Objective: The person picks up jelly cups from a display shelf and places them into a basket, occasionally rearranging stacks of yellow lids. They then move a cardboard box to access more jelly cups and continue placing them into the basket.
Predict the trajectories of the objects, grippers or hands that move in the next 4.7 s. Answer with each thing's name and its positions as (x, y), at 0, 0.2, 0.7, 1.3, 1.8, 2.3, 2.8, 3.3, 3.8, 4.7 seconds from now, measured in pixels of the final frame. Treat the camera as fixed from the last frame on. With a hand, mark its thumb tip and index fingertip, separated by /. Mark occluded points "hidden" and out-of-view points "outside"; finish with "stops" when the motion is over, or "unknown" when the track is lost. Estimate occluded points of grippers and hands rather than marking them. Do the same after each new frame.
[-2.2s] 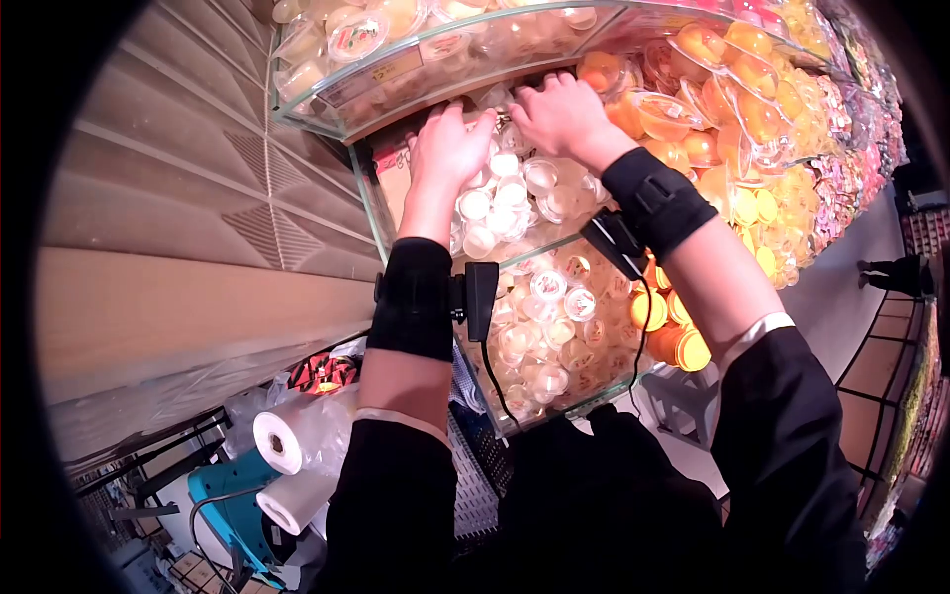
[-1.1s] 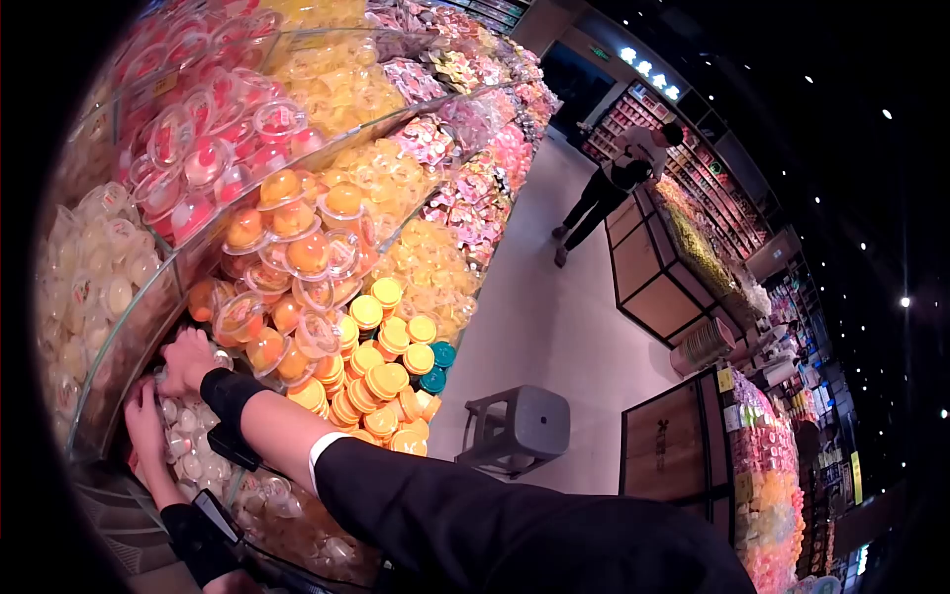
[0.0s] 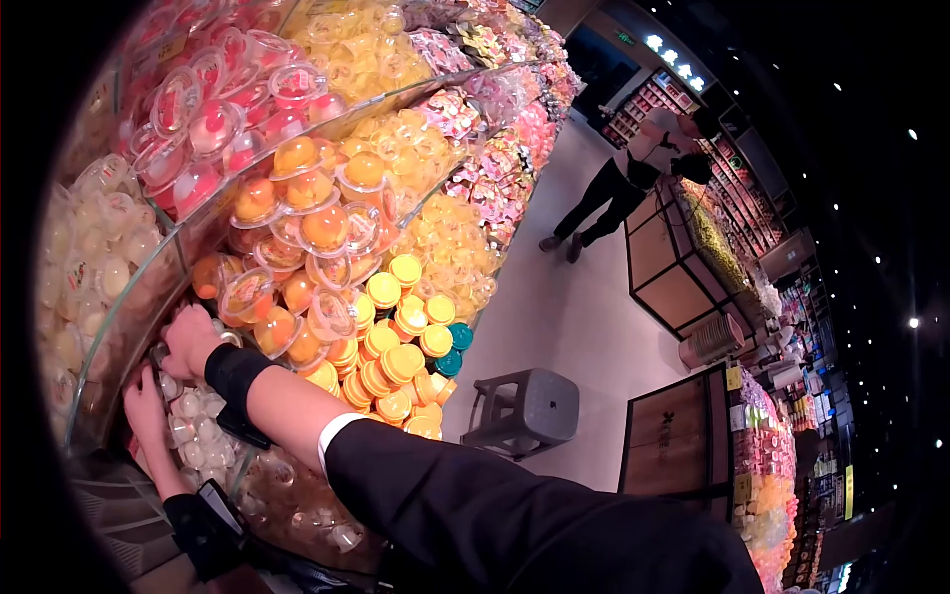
handful of white jelly cups: hidden hidden hidden hidden hidden (150, 419) (136, 422) (130, 419) (142, 423) (243, 532)
handful of white jelly cups: hidden (166, 366) (171, 367) (170, 362) (178, 399) (174, 417) (162, 406) (187, 411) (182, 448) (301, 479)
left hand: (143, 362)/(141, 357) (143, 358)/(140, 355) (147, 357)/(149, 358) (126, 357)/(136, 373) (155, 380)/(155, 384) (143, 403)/(140, 407) (121, 416)/(126, 410) (120, 420)/(126, 415) (115, 420)/(125, 413) (202, 502)/(224, 489)
right hand: (167, 364)/(173, 341) (172, 375)/(173, 338) (175, 391)/(167, 353) (164, 371)/(158, 345) (190, 445)/(168, 393) (186, 445)/(162, 399) (194, 440)/(177, 425) (186, 419)/(183, 407) (193, 472)/(175, 435) (301, 456)/(283, 440)

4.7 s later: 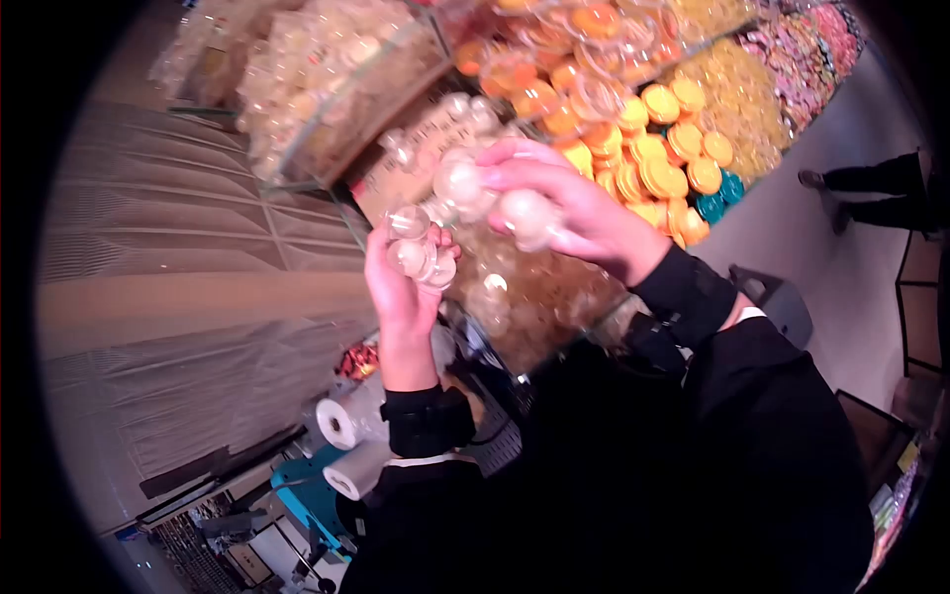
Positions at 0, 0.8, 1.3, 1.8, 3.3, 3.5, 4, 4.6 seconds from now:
handful of white jelly cups: hidden hidden hidden hidden hidden hidden (448, 157) (703, 314)
left hand: (393, 214)/(422, 208) (640, 326)/(640, 336) (571, 332)/(573, 330) (428, 140)/(388, 132) (427, 190)/(410, 173) (427, 198)/(414, 182) (427, 206)/(420, 174) (426, 209)/(406, 178)
right hand: (501, 174)/(494, 164) (679, 325)/(680, 308) (708, 310)/(700, 314) (733, 315)/(724, 314) (440, 138)/(454, 107) (431, 182)/(437, 148) (418, 163)/(435, 132) (727, 264)/(699, 282)

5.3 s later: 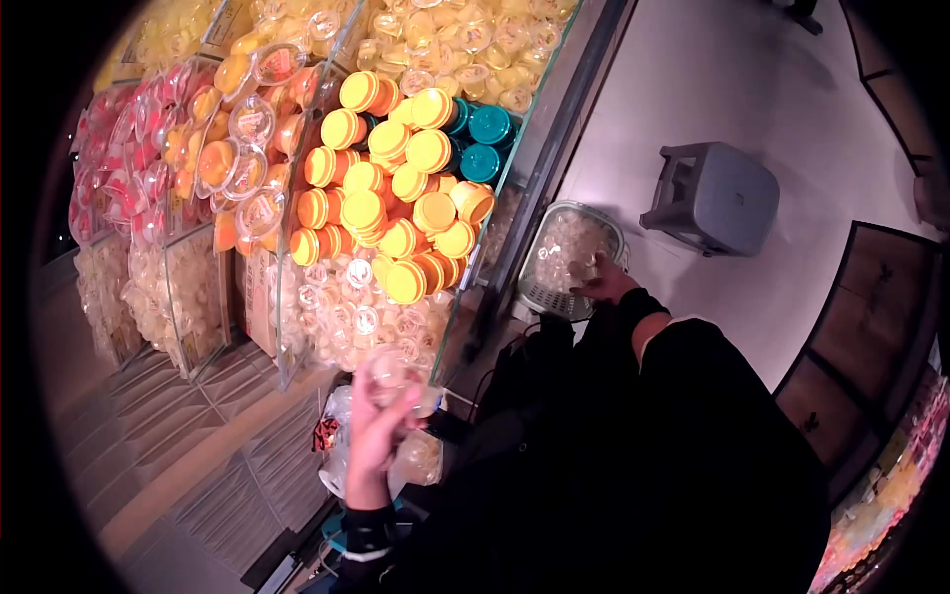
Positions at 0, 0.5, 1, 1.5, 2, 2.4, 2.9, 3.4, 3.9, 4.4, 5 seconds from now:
handful of white jelly cups: hidden hidden hidden hidden (274, 306) (268, 323) (257, 325) (263, 313) (253, 379) (578, 284) hidden
left hand: (413, 385)/(384, 346) (547, 266)/(557, 274) (260, 360)/(265, 349) (291, 320)/(286, 321) (286, 325)/(282, 322) (280, 331)/(277, 324) (276, 323)/(270, 314) (273, 330)/(273, 328) (282, 308)/(279, 303) (288, 309)/(288, 302) (248, 329)/(255, 319)
right hand: (576, 283)/(586, 248) (692, 288)/(683, 291) (601, 240)/(601, 242) (267, 312)/(263, 299) (272, 321)/(278, 282) (276, 334)/(276, 300) (246, 339)/(255, 319) (262, 330)/(265, 302) (257, 390)/(248, 365) (577, 251)/(579, 265) (231, 360)/(225, 347)

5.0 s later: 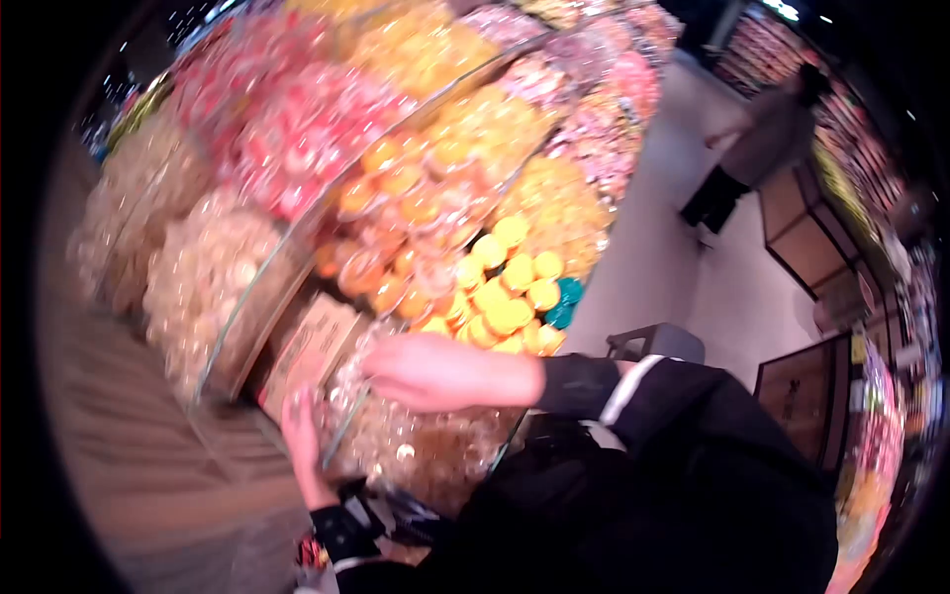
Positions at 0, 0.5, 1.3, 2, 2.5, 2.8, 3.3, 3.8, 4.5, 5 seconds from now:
handful of white jelly cups: hidden hidden (301, 405) (282, 402) (278, 404) (272, 402) (276, 406) (512, 453) hidden hidden
handful of white jelly cups: hidden hidden hidden hidden hidden (329, 402) (319, 351) (628, 414) hidden hidden
left hand: (305, 387)/(305, 382) (289, 387)/(296, 381) (287, 385)/(291, 377) (273, 396)/(267, 381) (268, 396)/(262, 381) (269, 399)/(260, 385) (264, 399)/(259, 385) (486, 424)/(513, 424) (540, 415)/(544, 419) (332, 444)/(328, 438)
right hand: (385, 386)/(379, 370) (351, 393)/(360, 352) (339, 420)/(339, 382) (333, 434)/(334, 393) (328, 435)/(342, 403) (338, 422)/(340, 392) (326, 379)/(313, 344) (642, 400)/(613, 399) (602, 383)/(591, 392) (582, 390)/(581, 393)

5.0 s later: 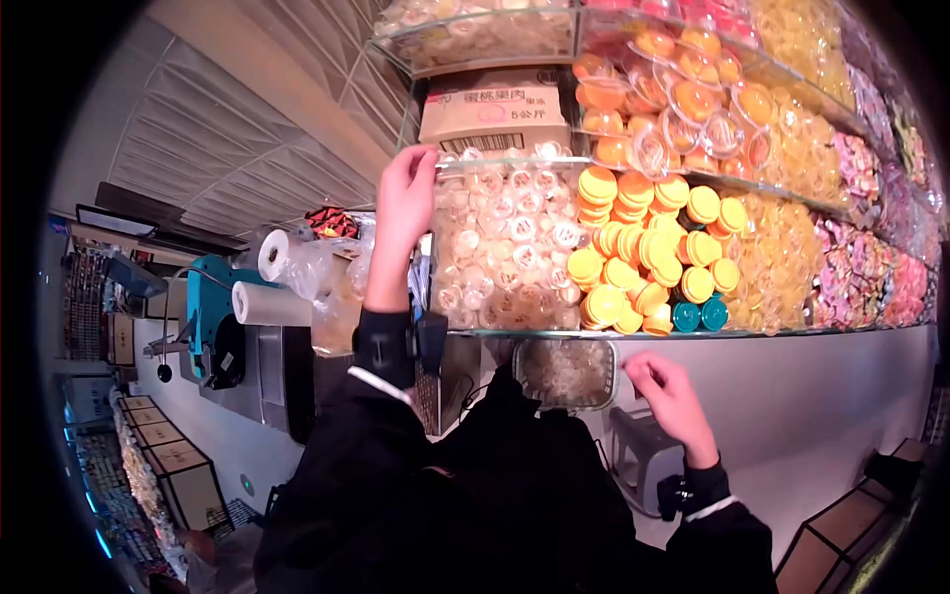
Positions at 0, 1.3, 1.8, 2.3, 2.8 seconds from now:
clear white jelly cup: hidden (512, 74) (490, 158) (486, 151) (483, 143)
left hand: (436, 150)/(439, 148) (449, 138)/(459, 138) (433, 135)/(439, 132) (432, 145)/(442, 131) (457, 152)/(444, 145)
right hand: (631, 367)/(626, 370) (510, 59)/(514, 59) (491, 156)/(486, 151) (490, 167)/(477, 166) (486, 147)/(485, 140)

